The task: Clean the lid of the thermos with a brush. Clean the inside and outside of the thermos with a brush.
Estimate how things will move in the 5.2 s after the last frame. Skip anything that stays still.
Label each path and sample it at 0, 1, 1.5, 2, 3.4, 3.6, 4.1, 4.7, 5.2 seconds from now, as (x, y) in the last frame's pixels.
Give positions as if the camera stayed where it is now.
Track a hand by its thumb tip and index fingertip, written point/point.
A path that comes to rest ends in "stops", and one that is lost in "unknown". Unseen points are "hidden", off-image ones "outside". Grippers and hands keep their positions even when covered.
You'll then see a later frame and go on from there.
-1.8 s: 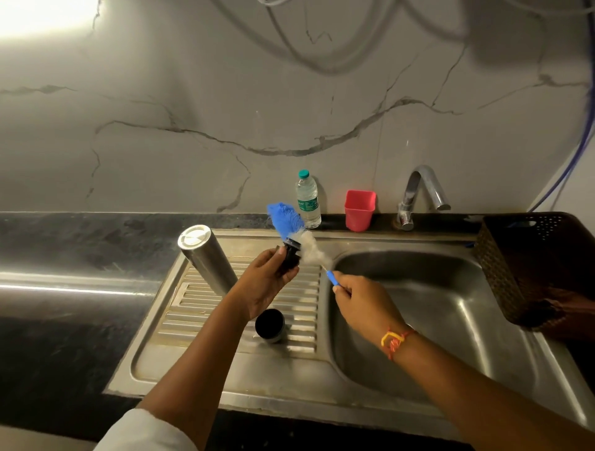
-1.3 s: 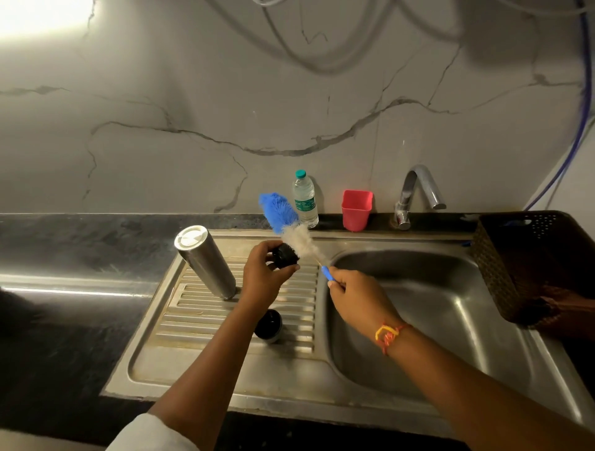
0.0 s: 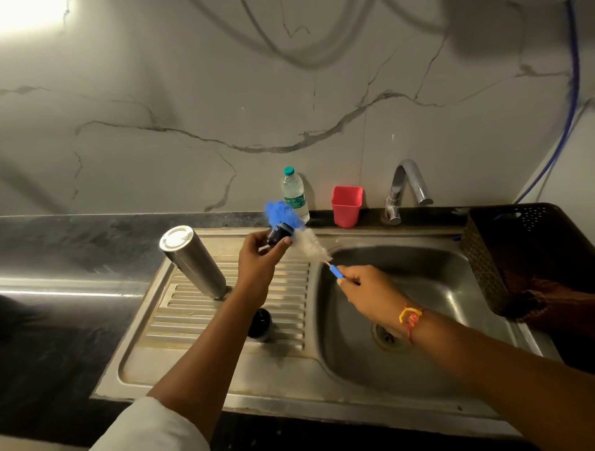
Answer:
blue and white bottle brush: (314, 248) (291, 270) (277, 286) (278, 295) (293, 262) (306, 255) (340, 235) (328, 232) (294, 229)
steel thermos body: (194, 262) (194, 262) (194, 262) (194, 262) (228, 240) (246, 246) (271, 234) (266, 258) (270, 256)
black thermos stopper lid: (279, 235) (224, 286) (219, 323) (226, 325) (232, 330) stops
left hand: (286, 240)/(273, 237) (235, 295)/(219, 289) (234, 328)/(220, 317) (239, 332)/(219, 315) (210, 230)/(186, 226) (213, 233)/(205, 244) (243, 250)/(246, 253) (221, 238)/(232, 249) (244, 231)/(268, 236)
right hand: (340, 275)/(333, 264) (313, 303)/(302, 301) (301, 321)/(292, 312) (297, 331)/(293, 316) (319, 301)/(317, 288) (334, 292)/(331, 278) (369, 279)/(365, 265) (359, 269)/(348, 268) (314, 266)/(303, 266)

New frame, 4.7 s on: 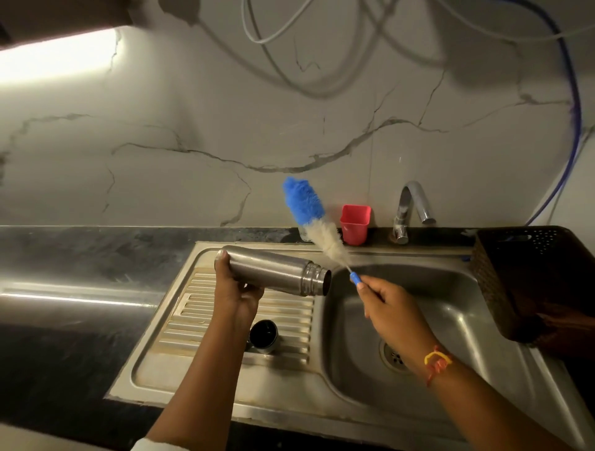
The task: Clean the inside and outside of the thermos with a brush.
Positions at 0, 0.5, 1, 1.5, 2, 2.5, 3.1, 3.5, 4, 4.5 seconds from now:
blue and white bottle brush: (332, 247) (299, 243) (305, 235) (296, 260) (288, 268) (276, 253) (278, 241) (276, 244) (272, 248) (282, 258)
steel thermos body: (273, 271) (278, 269) (289, 265) (225, 243) (213, 247) (200, 247) (203, 238) (199, 243) (223, 235) (252, 230)
left hand: (232, 250)/(243, 261) (254, 244)/(277, 250) (287, 246)/(305, 255) (219, 227)/(235, 233) (209, 230)/(225, 239) (200, 231)/(213, 234) (199, 222)/(216, 231) (208, 223)/(213, 239) (234, 222)/(239, 232) (258, 221)/(268, 228)
right hand: (361, 283)/(350, 282) (316, 278)/(307, 278) (314, 271)/(314, 258) (333, 291)/(324, 272) (327, 285)/(313, 262) (324, 271)/(301, 239) (324, 246)/(304, 233) (326, 250)/(297, 226) (301, 254)/(303, 261) (296, 271)/(297, 271)

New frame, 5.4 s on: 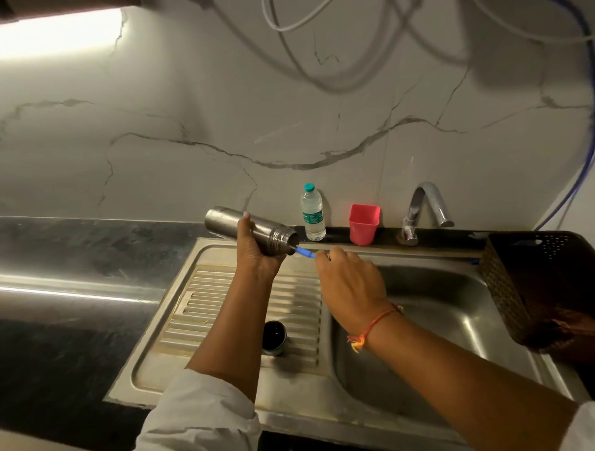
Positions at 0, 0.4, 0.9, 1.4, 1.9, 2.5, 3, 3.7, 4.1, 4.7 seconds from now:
blue and white bottle brush: (297, 249) (278, 256) (294, 251) (290, 253) (298, 257) (295, 256) (291, 251) (304, 255) (310, 253) (295, 251)
steel thermos body: (251, 230) (242, 225) (260, 225) (259, 240) (269, 243) (263, 233) (242, 223) (263, 236) (272, 232) (258, 220)
left hand: (255, 209)/(268, 221) (241, 209)/(263, 216) (260, 211)/(273, 223) (264, 221)/(278, 231) (268, 223)/(283, 233) (263, 219)/(276, 227) (253, 210)/(262, 220) (273, 217)/(273, 235) (274, 222)/(288, 233) (272, 210)/(278, 219)
right hand: (326, 267)/(323, 258) (306, 278)/(296, 290) (316, 269)/(306, 288) (318, 263)/(321, 272) (315, 261)/(317, 273) (321, 272)/(325, 288) (330, 267)/(330, 276) (332, 267)/(329, 262) (329, 264)/(324, 271) (332, 277)/(328, 277)

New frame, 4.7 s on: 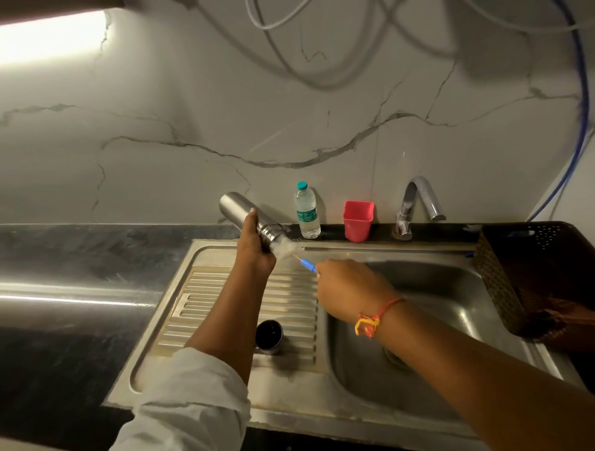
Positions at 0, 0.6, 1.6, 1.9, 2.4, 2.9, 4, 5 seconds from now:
blue and white bottle brush: (287, 250) (285, 254) (282, 246) (285, 244) (290, 250) (268, 253) (278, 252) (279, 241)
steel thermos body: (251, 220) (249, 232) (236, 225) (237, 224) (259, 234) (233, 227) (249, 229) (247, 222)
left hand: (264, 210)/(271, 219) (262, 216)/(259, 232) (258, 209)/(257, 222) (253, 206)/(254, 219) (264, 222)/(273, 237) (239, 209)/(255, 221) (244, 207)/(259, 221) (245, 202)/(258, 214)
right hand: (325, 275)/(321, 274) (316, 275)/(314, 267) (320, 266)/(316, 253) (321, 267)/(317, 254) (321, 266)/(311, 251) (300, 280)/(289, 287) (308, 270)/(298, 280) (305, 262)/(299, 277)

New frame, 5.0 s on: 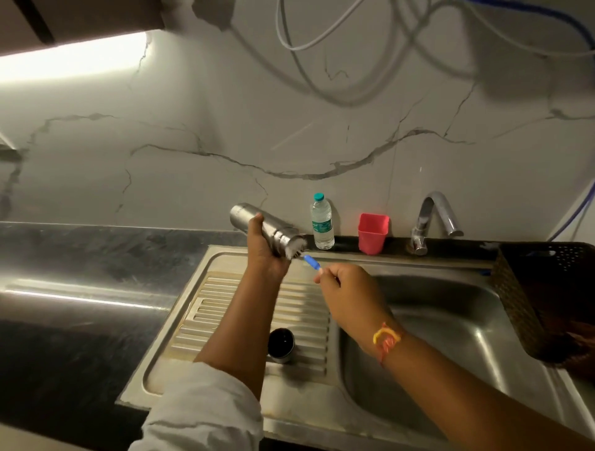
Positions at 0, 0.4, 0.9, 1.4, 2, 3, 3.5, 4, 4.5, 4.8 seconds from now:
blue and white bottle brush: (298, 249) (302, 248) (311, 259) (295, 258) (303, 265) (307, 261) (320, 243) (318, 254) (304, 249) (285, 258)
steel thermos body: (266, 230) (269, 224) (284, 227) (261, 230) (259, 235) (256, 238) (286, 221) (278, 222) (266, 220) (216, 220)
left hand: (265, 210)/(276, 222) (269, 206)/(279, 219) (277, 213)/(293, 223) (262, 215)/(280, 222) (269, 221)/(279, 229) (274, 217)/(269, 234) (281, 217)/(295, 230) (294, 211)/(293, 225) (278, 206)/(281, 219) (224, 205)/(232, 222)
right hand: (323, 270)/(316, 285) (326, 273)/(325, 288) (327, 273)/(324, 289) (323, 285)/(312, 298) (333, 284)/(334, 296) (356, 282)/(350, 278) (344, 255)/(344, 266) (346, 272)/(342, 274) (344, 272)/(342, 281) (330, 281)/(334, 297)

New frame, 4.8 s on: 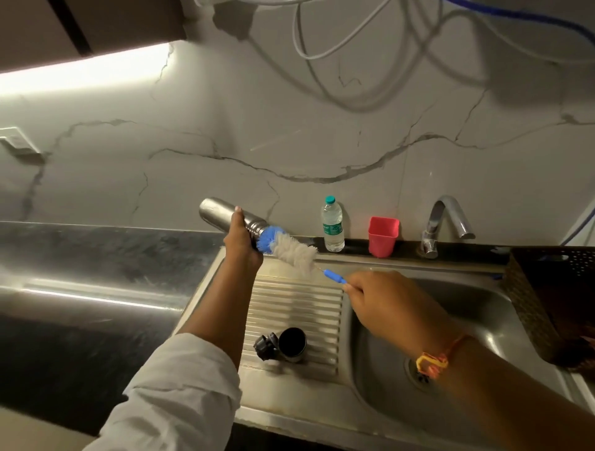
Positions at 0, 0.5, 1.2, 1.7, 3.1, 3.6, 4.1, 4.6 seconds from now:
blue and white bottle brush: (300, 257) (290, 243) (287, 253) (305, 233) (344, 247) (340, 241) (351, 209) (349, 206)
steel thermos body: (232, 221) (196, 238) (226, 236) (242, 243) (269, 246) (275, 243) (281, 255) (279, 255)
left hand: (240, 206)/(246, 223) (206, 216)/(219, 230) (258, 219)/(260, 227) (275, 233)/(268, 238) (303, 242)/(301, 240) (303, 248)/(291, 244) (311, 255)/(311, 251) (254, 262)/(244, 247)
right hand: (344, 280)/(348, 295) (329, 276)/(331, 293) (307, 293)/(300, 291) (322, 272)/(311, 275) (380, 291)/(360, 295) (368, 288)/(350, 291) (332, 252)/(336, 260) (330, 249)/(336, 257)

